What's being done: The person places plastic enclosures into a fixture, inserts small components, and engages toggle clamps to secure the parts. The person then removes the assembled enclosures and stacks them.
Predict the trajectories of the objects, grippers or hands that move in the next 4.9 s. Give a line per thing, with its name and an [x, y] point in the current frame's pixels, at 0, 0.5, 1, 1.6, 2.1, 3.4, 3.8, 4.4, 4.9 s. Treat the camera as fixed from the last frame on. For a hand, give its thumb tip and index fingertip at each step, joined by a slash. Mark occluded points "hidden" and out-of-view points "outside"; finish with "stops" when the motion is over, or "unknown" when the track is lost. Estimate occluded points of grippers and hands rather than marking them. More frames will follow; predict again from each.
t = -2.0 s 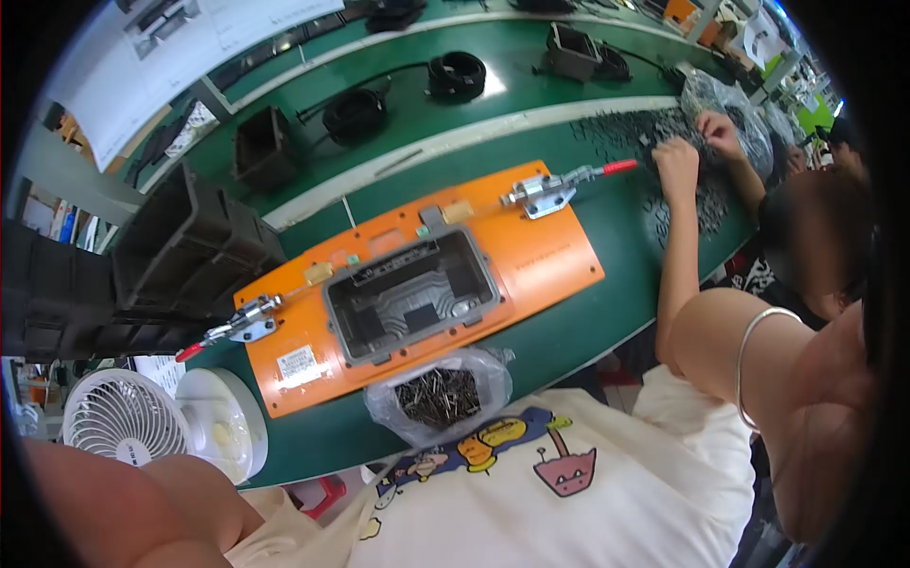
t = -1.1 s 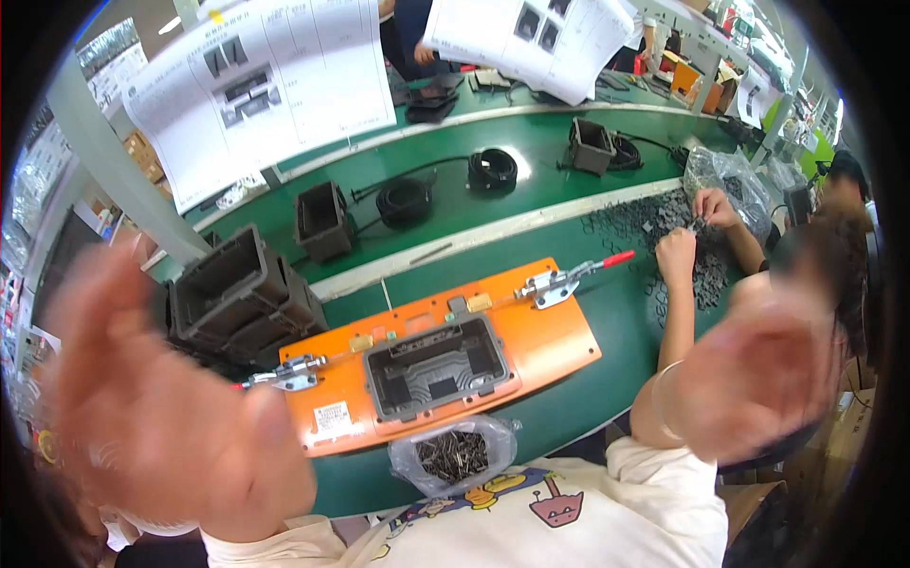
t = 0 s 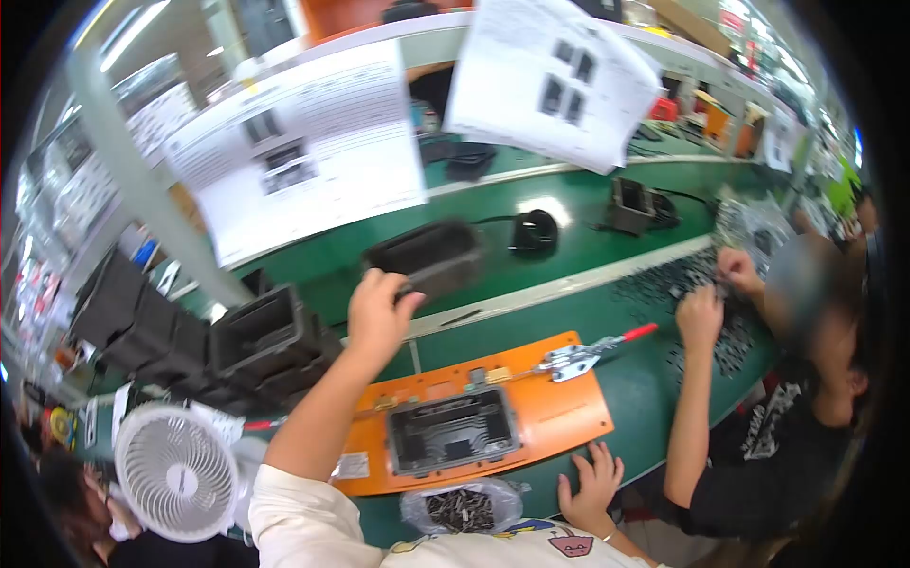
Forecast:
dark gray plastic enclosure: [424, 260] [234, 300] [240, 313] stops
left hand: [414, 298]/[400, 287] [207, 352]/[200, 339] [228, 382]/[190, 365] [346, 443]/[331, 422] [346, 440]/[337, 424] [444, 482]/[424, 447] [452, 478]/[432, 439] [456, 501]/[447, 475] [464, 525]/[471, 518]
right hand: [562, 480]/[576, 459] [565, 479]/[577, 460] [563, 477]/[577, 458] [560, 356]/[556, 333] [602, 370]/[607, 362] [422, 402]/[416, 388] [399, 389]/[402, 379] [394, 384]/[407, 370] [418, 366]/[429, 362]

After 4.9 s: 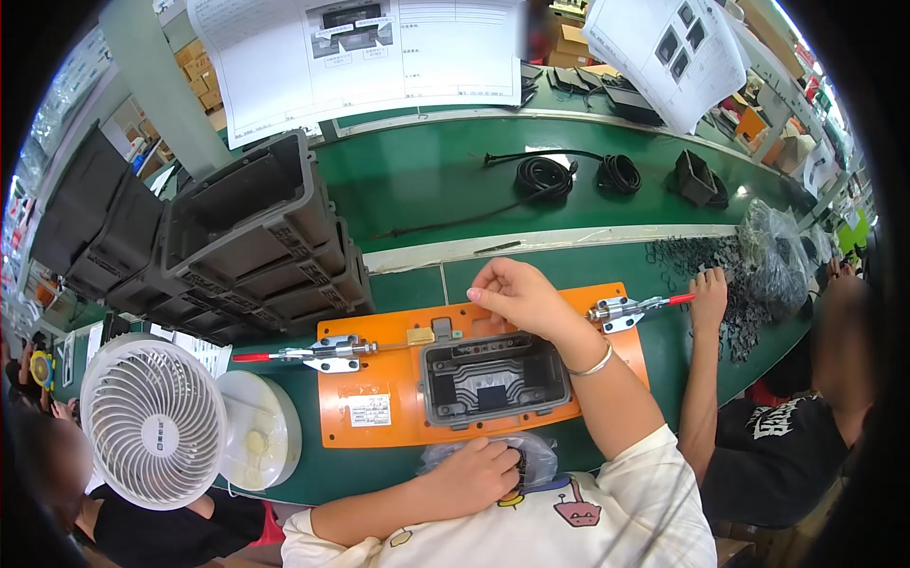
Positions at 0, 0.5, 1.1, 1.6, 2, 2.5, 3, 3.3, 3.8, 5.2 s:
toggle clamp with red handle: [316, 354] [316, 354] [317, 355] [316, 353] [315, 348] [336, 343] [343, 342] [341, 342] [329, 340] [333, 342]
left hand: [499, 485]/[505, 477] [419, 342]/[420, 335] [287, 367]/[272, 359] [213, 341]/[225, 340] [222, 307]/[234, 322] [314, 304]/[311, 326] [372, 316]/[359, 332] [372, 317]/[358, 331] [326, 309]/[320, 326] [333, 306]/[329, 324]
right hand: [468, 296]/[478, 293] [465, 304]/[477, 300] [449, 331]/[455, 309] [443, 339]/[449, 318] [441, 337]/[450, 319] [444, 337]/[451, 319] [444, 336]/[450, 318] stops

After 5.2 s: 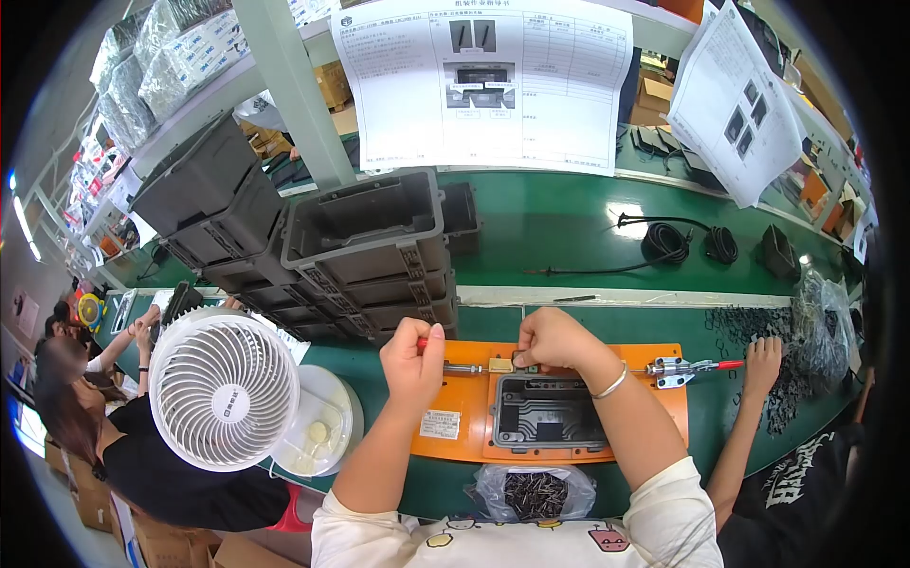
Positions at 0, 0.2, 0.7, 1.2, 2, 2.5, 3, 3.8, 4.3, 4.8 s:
dark gray plastic enclosure: [550, 410] [550, 410] [550, 410] [550, 410] [559, 404] [567, 400] [562, 422] [542, 430] [555, 406] [560, 417]
toggle clamp with red handle: [429, 355] [434, 355] [439, 362] [401, 364] stops
small gray plastic latch: [519, 359] [518, 360] [519, 359] [522, 361] [515, 356] [514, 353] [516, 379] [484, 433] [509, 359] [512, 376]
left hand: [434, 325]/[427, 340] [445, 330]/[436, 343] [429, 323]/[422, 337] [370, 342]/[357, 338] [502, 404]/[481, 399] [505, 394]/[486, 381] [506, 404]/[506, 379] [477, 461]/[451, 452] [499, 390]/[483, 367] [506, 408]/[503, 369]
right hand: [518, 363]/[528, 354] [518, 362]/[528, 353] [518, 362]/[528, 355] [554, 330]/[562, 327] [614, 401]/[635, 401] [629, 392]/[641, 359] [613, 451]/[628, 402] [615, 434]/[616, 400] [618, 400]/[617, 355] [625, 405]/[615, 358]

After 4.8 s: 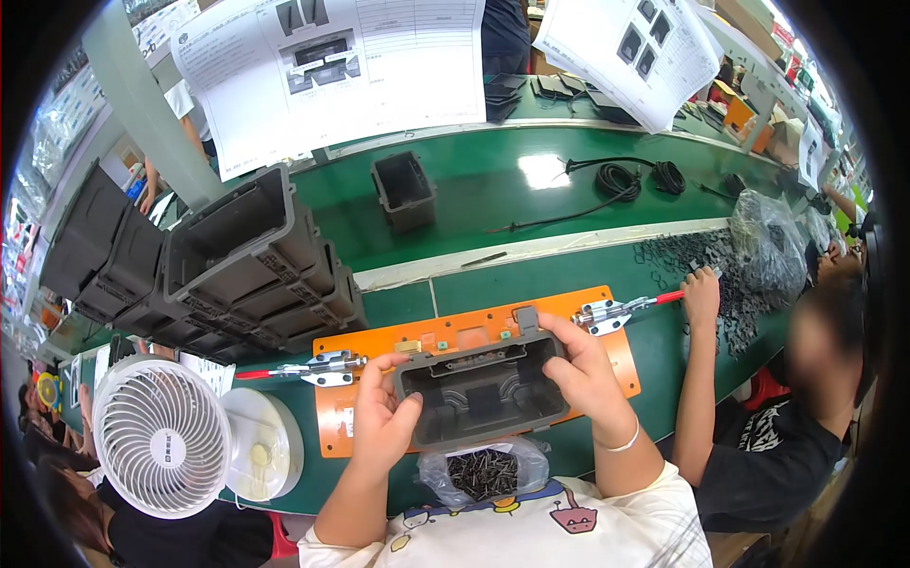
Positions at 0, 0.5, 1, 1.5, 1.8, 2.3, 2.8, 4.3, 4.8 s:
dark gray plastic enclosure: [482, 392] [480, 388] [482, 386] [483, 383] [478, 383] [484, 385] [488, 378] stops
small gray plastic latch: [421, 358] [420, 351] [422, 336] stops
left hand: [419, 395]/[405, 355] [419, 394]/[409, 354] [422, 390]/[417, 344] [414, 382]/[411, 345] [417, 382]/[410, 342] [431, 375]/[425, 336] [499, 361]/[502, 334] [516, 350]/[506, 330] [517, 347]/[505, 331]
right hand: [552, 366]/[528, 318] [550, 363]/[523, 316] [554, 357]/[527, 321] [556, 352]/[529, 316] [539, 359]/[530, 312] [540, 351]/[543, 299] [529, 351]/[521, 315] [545, 331]/[543, 322] [686, 283]/[701, 281]

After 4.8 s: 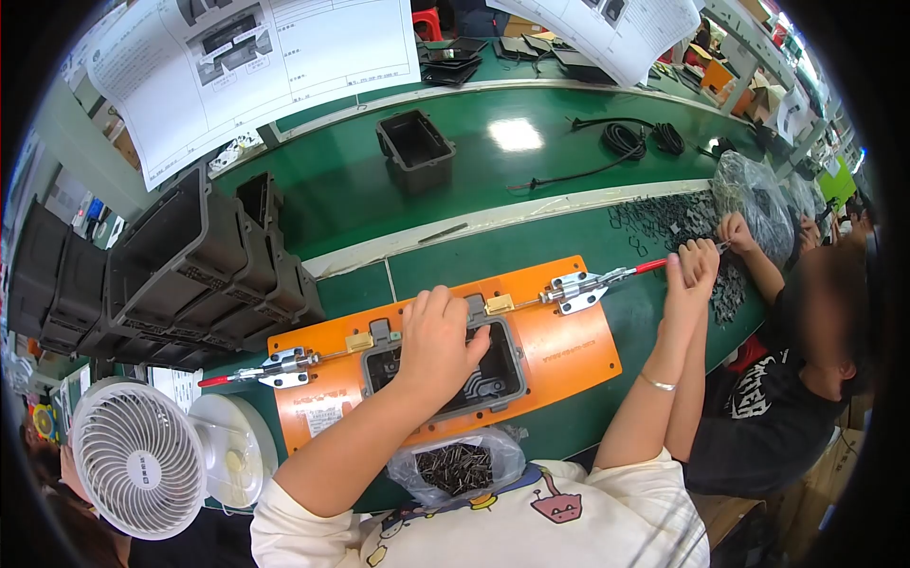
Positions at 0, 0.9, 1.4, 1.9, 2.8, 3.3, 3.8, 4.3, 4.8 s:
dark gray plastic enclosure: [448, 362] [448, 362] [444, 375] [441, 369] [469, 378] [551, 203] [543, 129] [563, 124] [563, 124]
small gray plastic latch: [380, 329] [380, 329] [380, 329] [353, 337] [390, 346] hidden hidden hidden hidden
left hand: [479, 332]/[465, 316] [480, 332]/[467, 316] [397, 378]/[356, 372] [355, 405]/[320, 418] [393, 374]/[381, 385] [448, 388]/[429, 369] [456, 392]/[433, 372] [456, 394]/[432, 373] [456, 397]/[431, 379]
right hand: [668, 252]/[685, 248] [511, 259]/[536, 286] [668, 258]/[669, 265] [532, 353]/[556, 352] [528, 433]/[569, 439] [605, 185]/[626, 192] [531, 135]/[552, 129] [485, 168]/[508, 156] [162, 259]/[192, 175]

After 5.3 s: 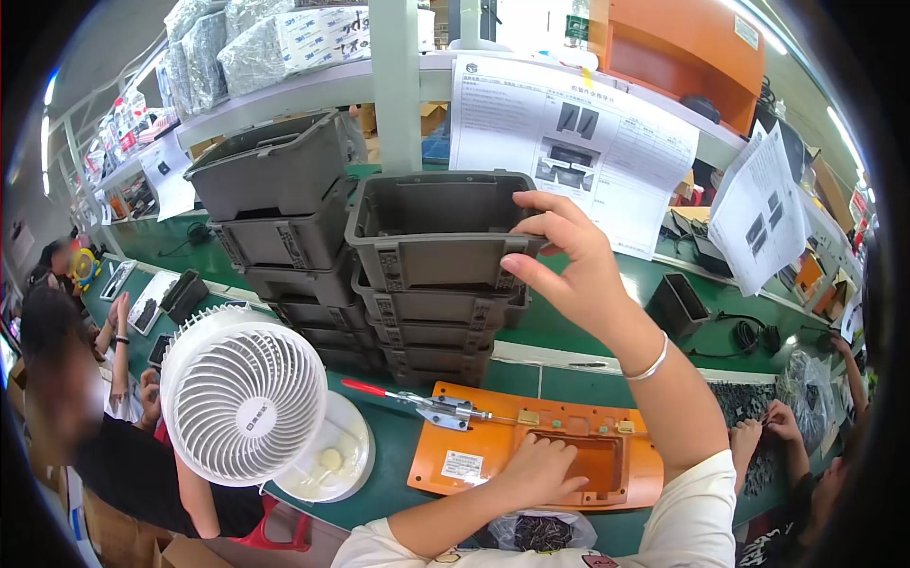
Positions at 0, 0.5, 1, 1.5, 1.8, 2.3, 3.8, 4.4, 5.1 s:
dark gray plastic enclosure: [516, 286] [516, 286] [525, 295] [589, 316] [616, 422] [595, 442] [580, 462] stops
left hand: [581, 479]/[562, 462] [582, 479]/[562, 463] [580, 479]/[566, 459] [583, 466]/[576, 440] [568, 454]/[522, 373] [561, 480]/[541, 420] [562, 489]/[552, 462] [552, 481]/[549, 464] [556, 484]/[549, 463]
right hand: [506, 266]/[522, 239] [561, 243]/[577, 219] [519, 338]/[518, 304] [620, 359]/[634, 338] [663, 466]/[674, 440] [651, 466]/[644, 435] [589, 507]/[612, 494] [589, 506]/[612, 494] [565, 362]/[573, 337]

